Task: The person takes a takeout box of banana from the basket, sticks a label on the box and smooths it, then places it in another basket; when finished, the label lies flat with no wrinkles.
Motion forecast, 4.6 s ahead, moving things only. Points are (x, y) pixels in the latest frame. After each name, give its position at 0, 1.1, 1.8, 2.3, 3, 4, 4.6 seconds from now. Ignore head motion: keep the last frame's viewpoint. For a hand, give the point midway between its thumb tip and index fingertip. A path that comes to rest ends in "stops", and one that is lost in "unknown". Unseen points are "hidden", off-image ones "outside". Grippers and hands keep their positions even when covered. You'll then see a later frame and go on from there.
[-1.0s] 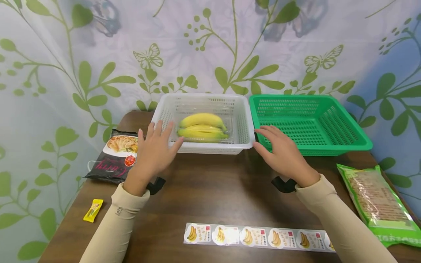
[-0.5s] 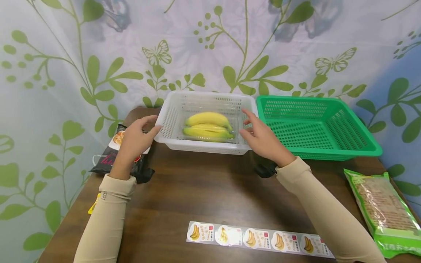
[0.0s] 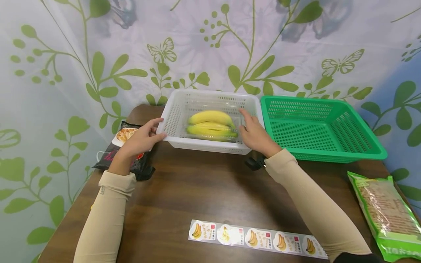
clear plastic box of bananas: (212, 123) (208, 122) (207, 121) (208, 120) (211, 115) (217, 115) (221, 140)
right hand: (242, 115) (235, 120) (236, 119) (237, 116) (241, 111) (261, 114) (271, 142)

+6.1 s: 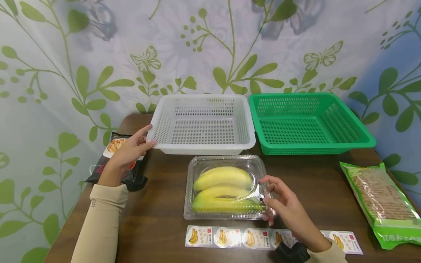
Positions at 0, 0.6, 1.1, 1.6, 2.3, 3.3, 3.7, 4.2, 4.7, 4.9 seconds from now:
clear plastic box of bananas: (225, 188) (236, 181) stops
left hand: (156, 132) (156, 132) (156, 132) (156, 132) (155, 132) (179, 186) (200, 230) (205, 237) stops
right hand: (266, 190) (274, 184) (275, 179) stops

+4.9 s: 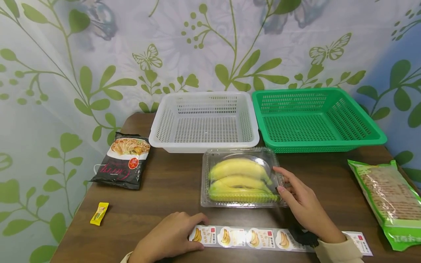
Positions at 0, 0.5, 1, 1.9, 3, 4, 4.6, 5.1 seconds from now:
banana label sticker: (203, 235) (203, 237) (203, 238) (203, 241) (203, 237) (203, 232) (198, 230) (210, 201)
left hand: (210, 238) (208, 239) (207, 241) (208, 235) (207, 234) (201, 227) (189, 227) (205, 200)

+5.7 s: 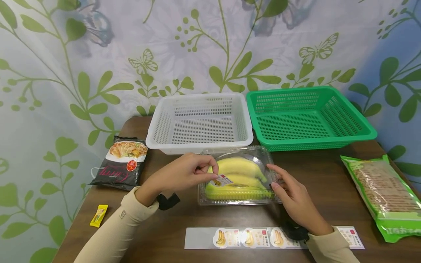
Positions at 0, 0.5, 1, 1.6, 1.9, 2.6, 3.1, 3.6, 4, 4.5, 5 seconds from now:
banana label sticker: (222, 180) (231, 172) (236, 172) stops
left hand: (219, 178) (231, 170) (240, 168) (243, 166) (243, 167) (244, 167) (243, 165) (226, 158) (210, 166) (207, 168) (208, 171)

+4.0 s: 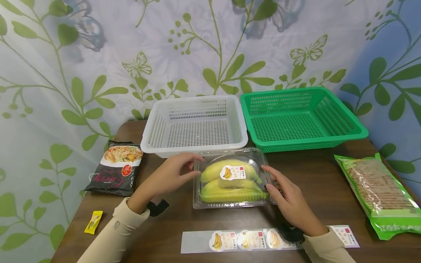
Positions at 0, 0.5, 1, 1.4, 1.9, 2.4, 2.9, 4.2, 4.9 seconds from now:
right hand: (268, 176) (269, 176) (268, 176) (268, 176) (270, 176) (284, 170) (335, 148) (368, 134) (365, 133)

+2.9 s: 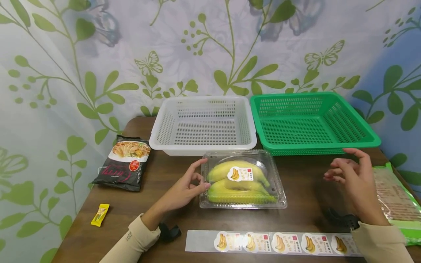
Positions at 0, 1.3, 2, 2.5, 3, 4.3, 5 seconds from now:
clear plastic box of bananas: (240, 180) (240, 180) (240, 181) (240, 185) (250, 191) (282, 144) (301, 117)
banana label sticker: (240, 174) (240, 175) (240, 174) (241, 178) (248, 183) (278, 134) (297, 107)
left hand: (211, 173) (210, 173) (213, 175) (213, 174) (217, 178) (241, 132) (263, 108)
right hand: (346, 154) (380, 142) (377, 140) stops

